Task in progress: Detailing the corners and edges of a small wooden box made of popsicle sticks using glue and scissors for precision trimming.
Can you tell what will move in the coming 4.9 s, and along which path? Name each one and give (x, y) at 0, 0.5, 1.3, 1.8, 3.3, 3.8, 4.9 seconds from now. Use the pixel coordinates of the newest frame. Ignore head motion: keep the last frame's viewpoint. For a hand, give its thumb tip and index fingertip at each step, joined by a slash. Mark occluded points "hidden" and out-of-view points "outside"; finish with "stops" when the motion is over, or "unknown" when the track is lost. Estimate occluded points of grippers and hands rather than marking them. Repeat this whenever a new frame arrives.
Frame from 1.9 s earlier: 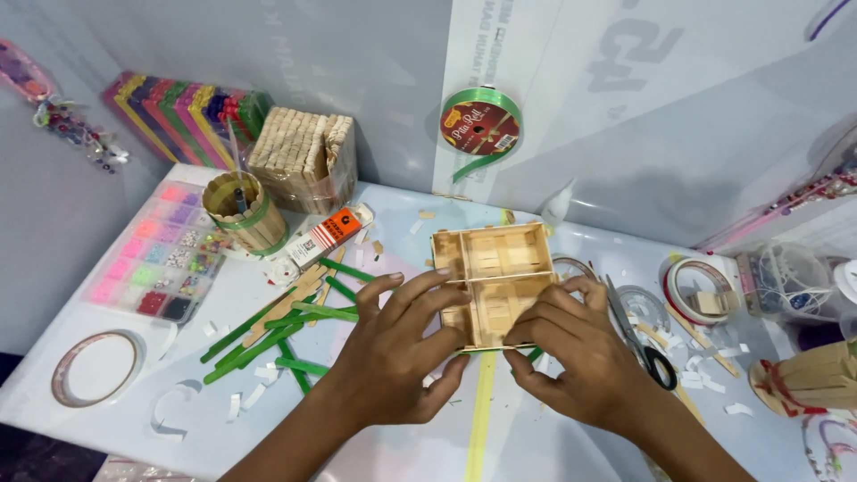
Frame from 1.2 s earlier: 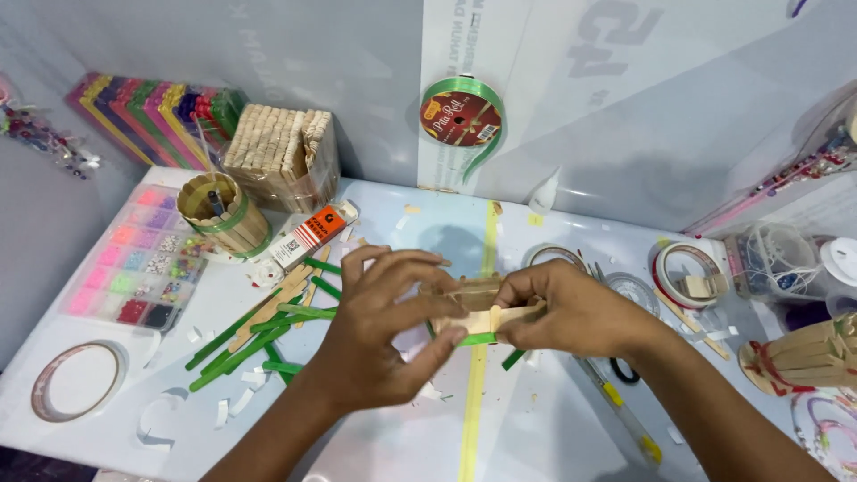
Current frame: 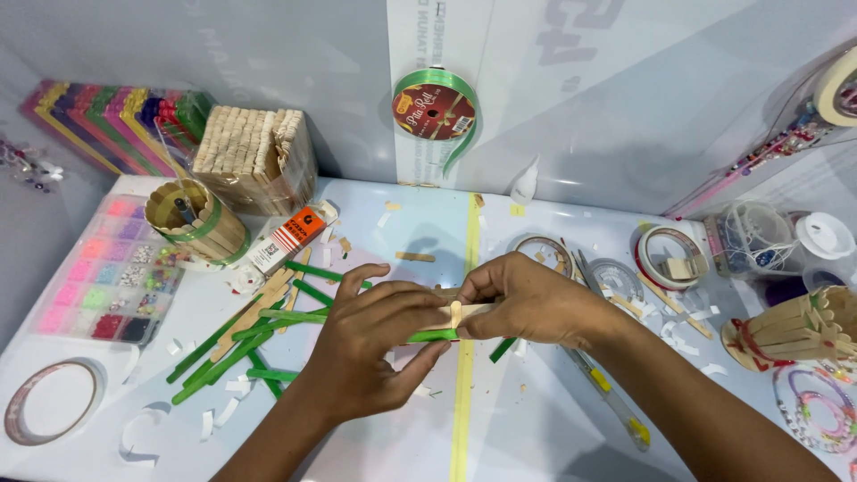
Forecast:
small popsicle-stick box with green trim: (450, 315) (446, 309) (443, 313) (445, 306) (452, 293) (443, 288) (430, 275)
small white glue bottle: (525, 183) (525, 183) (525, 183) (525, 183) (525, 183) (525, 183) (554, 213)
left hand: (451, 340)/(444, 322) (443, 344)/(467, 267) (436, 343)/(459, 280) (440, 334)/(461, 277) (446, 330)/(459, 262) (440, 333)/(448, 254) (437, 321)/(455, 280)
right hand: (460, 332)/(458, 326) (451, 339)/(466, 330) (451, 342)/(450, 339) (455, 330)/(451, 323) (461, 321)/(444, 292) (479, 282)/(474, 255) (542, 226)/(559, 216)

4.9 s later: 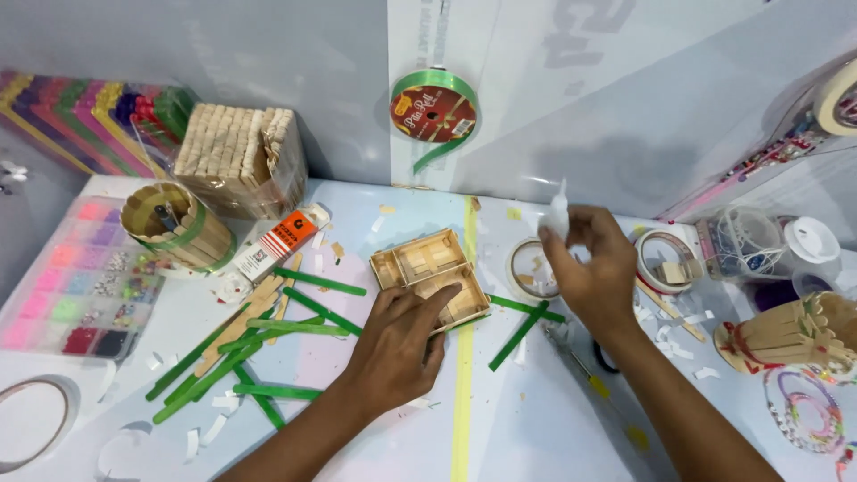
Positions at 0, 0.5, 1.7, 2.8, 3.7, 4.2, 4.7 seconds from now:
small popsicle-stick box with green trim: (430, 283) (423, 277) (414, 275) (412, 275) (409, 267) stops
small white glue bottle: (556, 218) (507, 355) (480, 355) (483, 356) (517, 324) (513, 324) (506, 331)
left hand: (437, 330)/(456, 289) (437, 322)/(455, 283) (432, 320)/(447, 280) (431, 322)/(447, 281) (418, 311)/(412, 245) (418, 312)/(408, 243) (420, 313)/(425, 256)
right hand: (545, 232)/(561, 221) (500, 366)/(509, 348) (475, 359)/(478, 340) (476, 358)/(477, 343) (509, 337)/(524, 329) (501, 338)/(517, 325) (496, 343)/(509, 325)

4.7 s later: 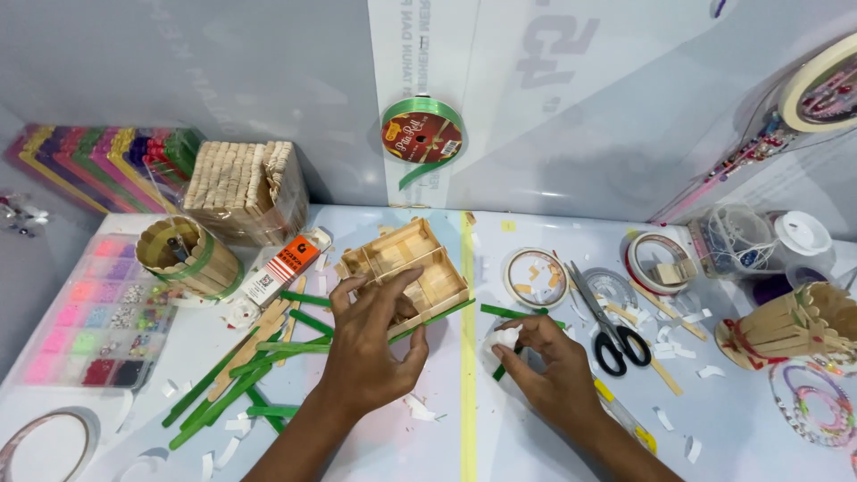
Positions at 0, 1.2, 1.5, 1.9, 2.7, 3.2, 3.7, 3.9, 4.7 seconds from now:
small popsicle-stick box with green trim: (407, 277) (422, 280) (422, 281) (424, 281) (430, 302) (419, 316) (426, 327) (426, 328) (407, 317)
small white glue bottle: (503, 340) (496, 345) (495, 345) (495, 343) (511, 303) (525, 302) (503, 325) (498, 328) (515, 331)
left hand: (419, 327)/(419, 272) (428, 338)/(445, 311) (429, 338)/(446, 310) (430, 340)/(441, 304) (434, 340)/(433, 284) (416, 338)/(423, 282) (423, 353)/(436, 305) (432, 367)/(444, 318) (444, 366)/(436, 366)
right hand: (496, 352)/(507, 335) (487, 358)/(498, 339) (486, 358)/(495, 338) (487, 358)/(498, 339) (504, 318)/(502, 313) (494, 320)/(499, 310) (470, 349)/(463, 292) (470, 348)/(458, 309) (496, 342)/(482, 309)

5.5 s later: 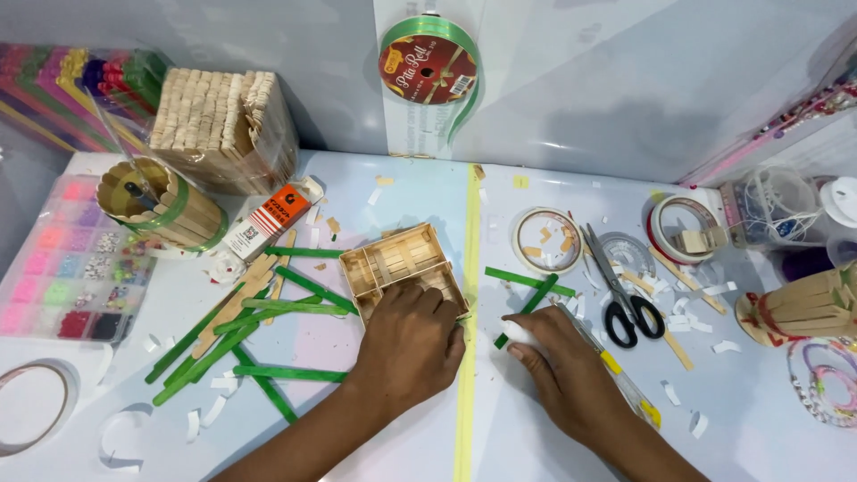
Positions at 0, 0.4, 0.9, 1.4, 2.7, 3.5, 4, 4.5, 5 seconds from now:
small popsicle-stick box with green trim: (403, 277) (404, 277) (404, 279) (402, 278) (402, 278) (403, 278) (395, 267) (397, 261) (396, 258)
small white glue bottle: (518, 332) (502, 343) (497, 342) (496, 344) (495, 341) (515, 337) (556, 305) (538, 287) (487, 283)
left hand: (458, 327)/(446, 324) (453, 325)/(442, 329) (451, 323)/(440, 332) (450, 325)/(440, 332) (450, 327)/(439, 332) (447, 329)/(440, 334) (449, 312)/(444, 307) (438, 304)/(411, 310) (441, 302)/(425, 307)
right hand: (516, 349)/(505, 320) (503, 357)/(501, 328) (499, 355)/(496, 328) (497, 356)/(495, 332) (495, 354)/(494, 334) (512, 348)/(512, 324) (551, 318)/(553, 305) (530, 300)/(520, 291) (462, 293)/(471, 275)

